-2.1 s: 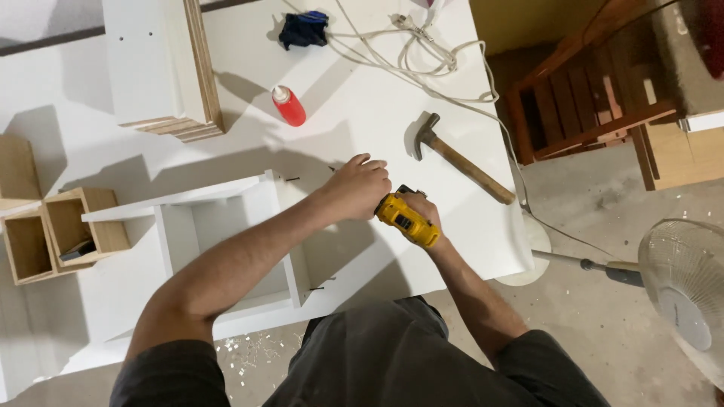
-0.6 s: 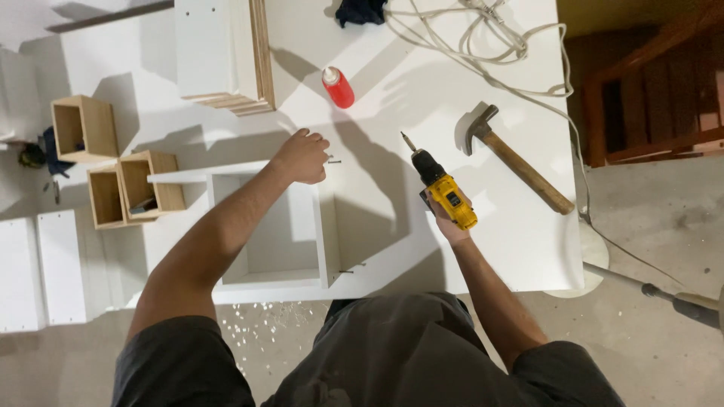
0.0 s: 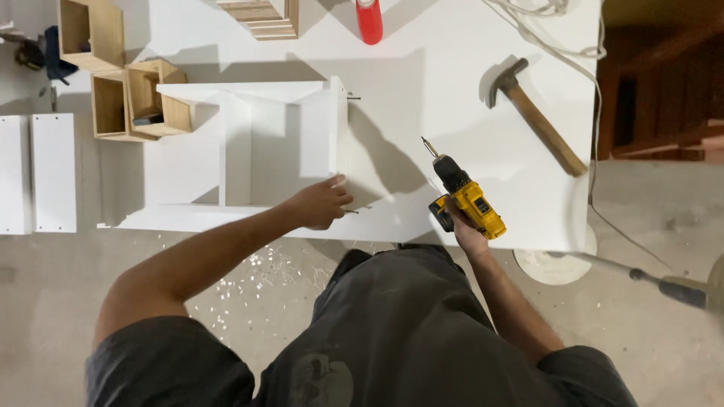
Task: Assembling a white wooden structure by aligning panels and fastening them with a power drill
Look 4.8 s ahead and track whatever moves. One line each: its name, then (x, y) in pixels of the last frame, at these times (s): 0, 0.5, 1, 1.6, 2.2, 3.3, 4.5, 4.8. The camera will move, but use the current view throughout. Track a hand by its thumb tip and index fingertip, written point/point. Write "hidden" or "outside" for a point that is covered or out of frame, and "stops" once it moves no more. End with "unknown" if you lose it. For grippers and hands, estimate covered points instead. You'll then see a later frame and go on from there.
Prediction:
yellow cordless drill: (469, 203) (444, 270) (431, 254) (422, 230) (424, 233) (404, 280) (405, 269) (406, 266)
white wooden shelf frame: (277, 153) (258, 173) (263, 160) (268, 158) (269, 151) (272, 187) stops
black screw: (352, 211) (352, 211) (352, 211) (352, 211) (352, 211) (340, 246) stops
left hand: (331, 216)/(337, 212) (332, 218)/(344, 205) (330, 217)/(320, 204) (338, 217)/(328, 207) (341, 215)/(329, 206) (318, 255)/(309, 242) (318, 254)/(307, 245) (316, 253)/(304, 245)
right hand: (447, 202)/(450, 208) (419, 276)/(426, 274) (402, 259)/(413, 270) (400, 240)/(408, 244) (403, 243)/(412, 247) (382, 282)/(387, 289) (386, 278)/(388, 279) (386, 274)/(387, 276)

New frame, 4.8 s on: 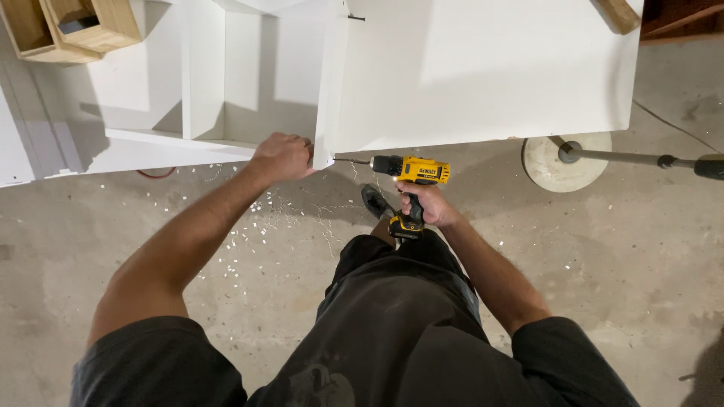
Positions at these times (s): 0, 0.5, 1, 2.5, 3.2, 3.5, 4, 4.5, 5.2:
yellow cordless drill: (419, 172) (417, 170) (415, 169) (407, 169) (402, 171) (397, 180) (430, 183) (471, 89) (469, 142)
white wooden shelf frame: (253, 77) (253, 76) (252, 78) (252, 81) (250, 82) (248, 82) (250, 74) (253, 74) (268, 85)
left hand: (314, 167)/(300, 161) (313, 168)/(297, 164) (312, 171)/(299, 163) (310, 175)/(302, 165) (313, 166)/(305, 163) (306, 168)/(299, 162) (312, 170)/(297, 163) (283, 31)/outside (330, 34)/(346, 38)
right hand: (396, 184)/(398, 186) (395, 184)/(394, 186) (391, 185)/(393, 189) (380, 185)/(387, 188) (377, 184)/(388, 187) (371, 186)/(382, 198) (403, 190)/(406, 209) (439, 103)/(437, 106) (439, 139)/(434, 148)

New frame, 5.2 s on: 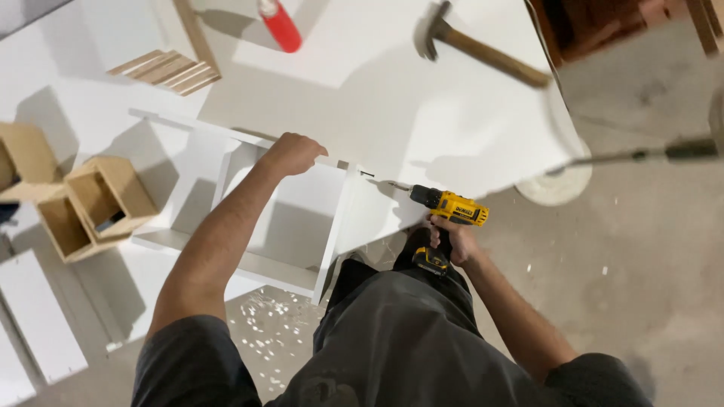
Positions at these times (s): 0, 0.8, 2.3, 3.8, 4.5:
yellow cordless drill: (456, 209) (427, 297) (425, 291) (425, 289) (424, 285)
white wooden shelf frame: (271, 215) (276, 230) (277, 225) (280, 227) (283, 227)
black screw: (368, 174) (368, 174) (371, 227) stops
left hand: (311, 159)/(324, 157) (344, 209)/(350, 211) stops
right hand: (430, 214)/(428, 222) (404, 288)/(400, 302) (402, 286)/(403, 297) (402, 283)/(402, 296) (400, 282)/(399, 290)

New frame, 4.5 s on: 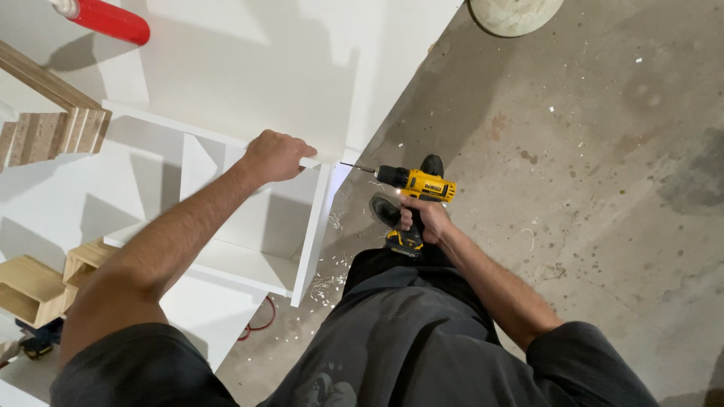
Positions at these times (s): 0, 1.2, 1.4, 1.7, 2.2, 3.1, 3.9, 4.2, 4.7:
yellow cordless drill: (424, 187) (416, 177) (416, 178) (413, 178) (410, 179) (396, 222) (423, 234) (418, 242) (442, 203)
white wooden shelf frame: (249, 213) (247, 207) (246, 209) (244, 210) (245, 213) (236, 205) (225, 168) (222, 169) (223, 163)
left hand: (299, 162)/(304, 161) (299, 162)/(305, 161) (298, 162)/(305, 161) (298, 161)/(305, 161) (299, 160)/(309, 159) (292, 151)/(301, 146) (298, 202)/(287, 187) (329, 218)/(301, 203) (332, 195)/(300, 194)
right hand: (400, 198)/(403, 206) (395, 195)/(398, 202) (394, 196)/(396, 203) (392, 196)/(395, 202) (388, 193)/(392, 202) (377, 216)/(384, 212) (402, 229)/(405, 232) (396, 233)/(403, 239) (422, 187)/(429, 193)

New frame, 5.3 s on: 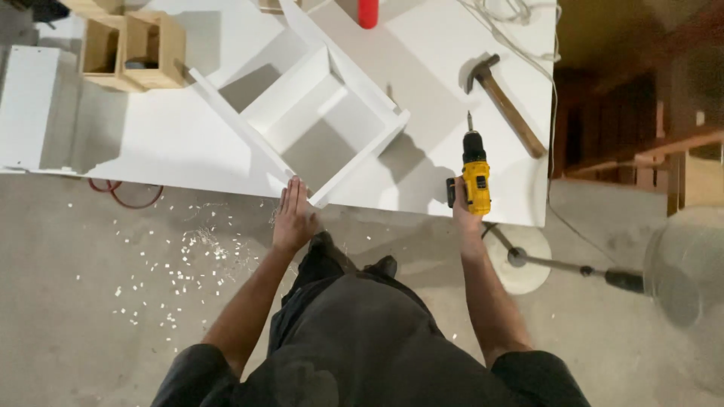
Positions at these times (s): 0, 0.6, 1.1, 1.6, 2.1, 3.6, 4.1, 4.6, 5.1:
yellow cordless drill: (475, 181) (486, 154) (464, 144) (464, 144) (464, 144) (464, 144) (464, 144) (464, 144) (481, 157)
white wooden shelf frame: (308, 115) (306, 111) (299, 113) (318, 119) (316, 89) (266, 138) (262, 129) (256, 123) (247, 113)
left hand: (314, 212)/(304, 182) (264, 173)/(266, 177) (243, 115)/(227, 131) (239, 113)/(242, 121) (275, 172)/(279, 180) (277, 176)/(271, 189) (278, 177)/(278, 188) (264, 169)/(268, 184) (244, 149)/(260, 172)
right hand: (461, 179)/(465, 182) (467, 153)/(479, 152) (383, 141)/(396, 156) (369, 142)/(386, 146) (388, 23)/(406, 14) (186, 137)/(185, 135) (182, 136)/(180, 133) (345, 146)/(343, 142) (459, 168)/(470, 161)

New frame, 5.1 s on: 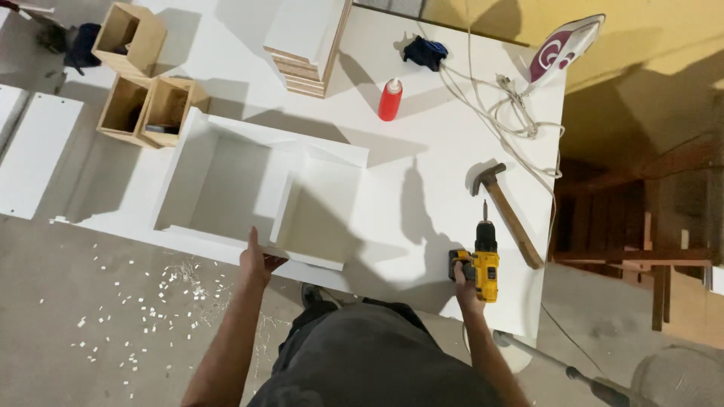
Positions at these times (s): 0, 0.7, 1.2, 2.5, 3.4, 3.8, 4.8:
yellow cordless drill: (484, 269) (451, 151) (442, 146) stops
white panel with drilled holes: (37, 155) (37, 155) (37, 155) (60, 116) (403, 227) (423, 245) (100, 220)
left hand: (252, 229)/(263, 247) (212, 270)/(215, 277) (131, 181)/(137, 186) (43, 174)/(52, 160) (349, 249)/(356, 236) (388, 227)/(386, 216) (71, 280)/(87, 284)
right hand: (460, 265)/(470, 260) (432, 161)/(445, 162) (432, 190)/(455, 189) (168, 201)/(179, 190) (401, 251)/(409, 237) (418, 270)/(428, 254) (168, 206)/(149, 212)

